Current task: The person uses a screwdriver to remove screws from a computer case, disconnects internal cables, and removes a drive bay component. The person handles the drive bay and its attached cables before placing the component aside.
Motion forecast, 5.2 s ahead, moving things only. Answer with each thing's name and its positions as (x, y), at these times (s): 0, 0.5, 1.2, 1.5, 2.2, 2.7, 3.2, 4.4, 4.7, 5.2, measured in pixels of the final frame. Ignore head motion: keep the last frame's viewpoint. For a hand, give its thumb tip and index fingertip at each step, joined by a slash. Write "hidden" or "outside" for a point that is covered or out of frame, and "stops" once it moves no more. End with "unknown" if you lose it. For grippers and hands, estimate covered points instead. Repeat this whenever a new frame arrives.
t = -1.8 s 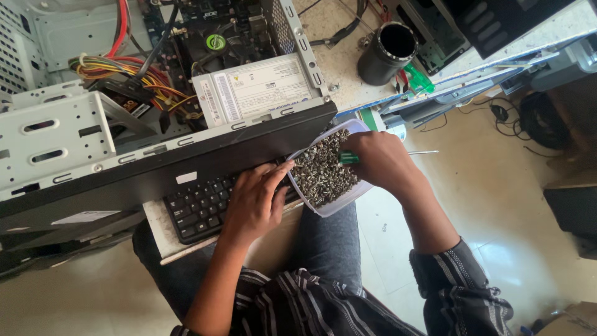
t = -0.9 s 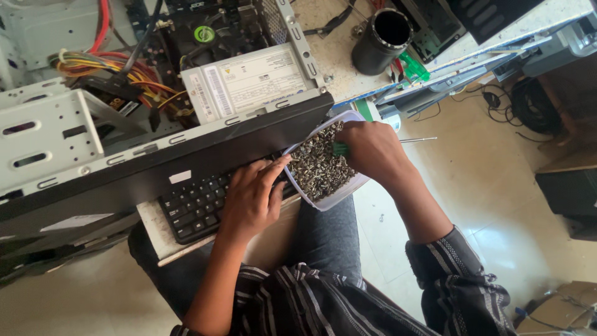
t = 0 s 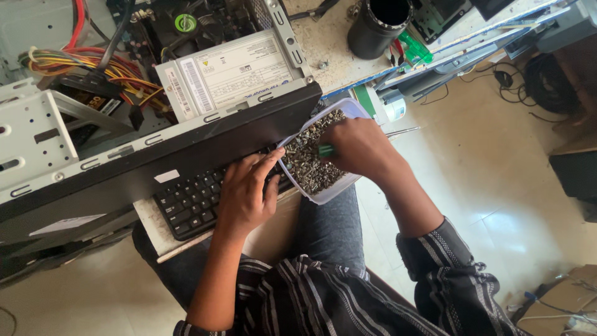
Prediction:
green-handled screwdriver: (338, 147) (347, 153) (335, 161) (332, 161) (338, 168) (341, 164) (358, 162) (366, 190) (393, 206) hidden
left hand: (278, 175)/(275, 152) (278, 175)/(276, 152) (280, 175)/(276, 153) (280, 175)/(278, 154) (281, 174)/(278, 153) (279, 179)/(278, 157) (332, 190)/(327, 179) (241, 200)/(244, 195) (237, 199)/(241, 193) (235, 204)/(238, 198)
right hand: (328, 158)/(326, 151) (339, 159)/(334, 157) (325, 171)/(315, 166) (322, 173)/(318, 165) (331, 182)/(329, 172) (331, 182)/(323, 168) (345, 180)/(337, 171) (360, 190)/(351, 182) (349, 200)/(351, 183) unknown

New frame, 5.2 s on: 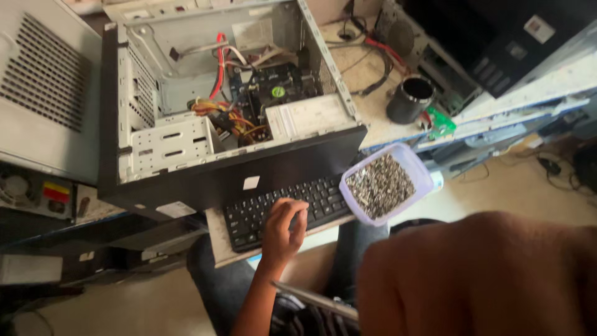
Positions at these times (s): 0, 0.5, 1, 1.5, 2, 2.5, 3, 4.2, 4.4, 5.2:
green-handled screwdriver: (340, 309) outside (302, 102) (215, 94) (214, 96) (228, 89) (224, 94) (248, 58) (255, 75) (205, 107)
black solid-state drive: (222, 129) (222, 129) hidden hidden hidden (216, 116) (208, 111) (232, 108) (245, 120) (217, 132)
left hand: (303, 208)/(306, 204) (303, 215)/(303, 211) (262, 229)/(260, 227) (124, 94)/(117, 89) (137, 103)/(130, 96) (136, 106)/(129, 99) (137, 107)/(131, 101) (134, 109)/(128, 108) (134, 108)/(128, 107) (132, 113)/(127, 110)
right hand: outside/(561, 314) outside/(522, 329) (209, 215)/(211, 180) (216, 116)/(187, 101) (210, 121)/(187, 100) (229, 107)/(220, 97) (223, 110)/(211, 98) (241, 92)/(237, 85) (253, 103)/(240, 95) (210, 122)/(202, 111)

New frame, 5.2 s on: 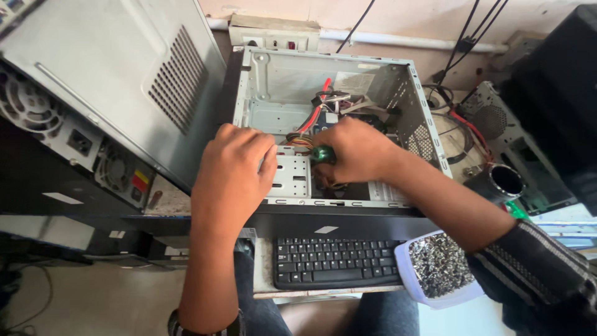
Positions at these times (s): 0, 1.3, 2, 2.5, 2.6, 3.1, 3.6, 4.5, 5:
left hand: (274, 149)/(271, 146) (274, 148)/(271, 144) (271, 145)/(272, 140) (273, 157)/(283, 149) (280, 162)/(290, 157) (292, 165)/(298, 163) (301, 163)/(305, 154) (301, 160)/(295, 156) (300, 160)/(297, 155)
right hand: (322, 168)/(318, 156) (316, 166)/(313, 146) stops

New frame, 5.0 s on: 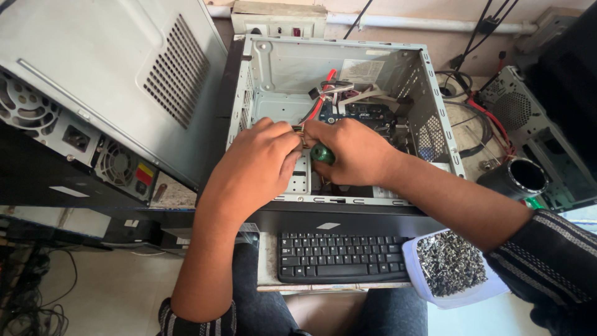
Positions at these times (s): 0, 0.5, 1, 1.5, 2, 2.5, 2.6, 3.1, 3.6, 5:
green-handled screwdriver: (322, 154) (321, 154) (322, 154) (323, 155) (323, 155) (324, 157) (322, 158) (304, 146) (235, 130) (271, 141)
left hand: (298, 157)/(295, 151) (298, 157)/(292, 153) (294, 165)/(298, 162) (294, 163)/(293, 163) (293, 162)/(298, 156) (339, 176)/(312, 153) (341, 172)/(315, 148) (291, 144)/(276, 116) (200, 127)/(189, 116) (255, 137)/(243, 134)
right hand: (316, 164)/(310, 142) (318, 164)/(311, 145) (318, 165)/(314, 142) (319, 166)/(313, 142) (319, 165)/(313, 144) (321, 175)/(311, 139) (327, 173)/(309, 139) (319, 166)/(311, 142) (319, 166)/(320, 149) (319, 167)/(323, 151)

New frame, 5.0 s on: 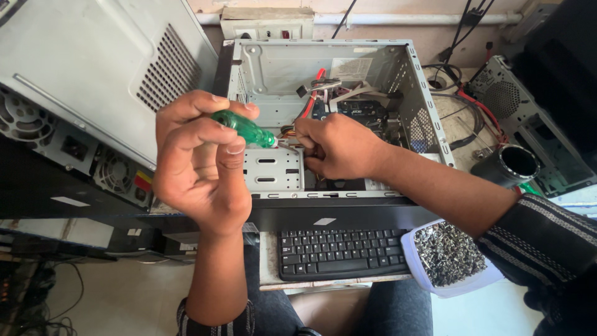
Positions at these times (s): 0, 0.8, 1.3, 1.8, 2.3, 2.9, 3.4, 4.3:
green-handled screwdriver: (257, 135) (255, 123) (275, 90) (283, 95) (288, 87) (293, 80) (303, 89) (287, 92)
left hand: (241, 132)/(230, 130) (268, 125)/(237, 99) (285, 100)/(255, 73) (253, 74)/(292, 71) (278, 71)/(303, 71) (297, 80)/(289, 59) (286, 75)/(320, 79) (274, 84)/(285, 66)
right hand: (312, 163)/(314, 147) (312, 162)/(314, 145) (311, 163)/(313, 145) (314, 162)/(316, 146) (313, 164)/(316, 146) (311, 162)/(306, 134) (309, 162)/(314, 153) (310, 161)/(300, 126)

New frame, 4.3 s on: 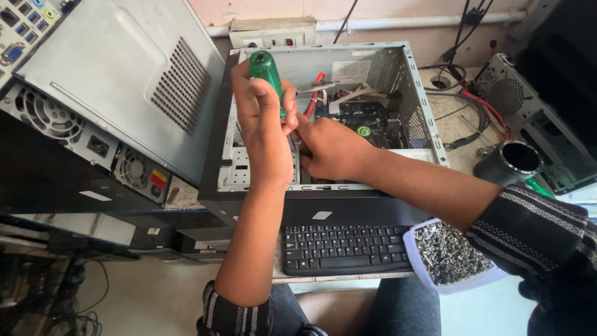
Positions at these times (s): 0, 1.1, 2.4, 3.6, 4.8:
green-handled screwdriver: (272, 91) (271, 88) (261, 85) (275, 81) (273, 80)
left hand: (257, 84)/(272, 69) (259, 76)/(277, 77) (245, 83)/(266, 67) (261, 71)/(282, 64) (261, 72)/(283, 67)
right hand: (305, 157)/(295, 124) (305, 160)/(308, 149) (309, 157)/(313, 153) stops

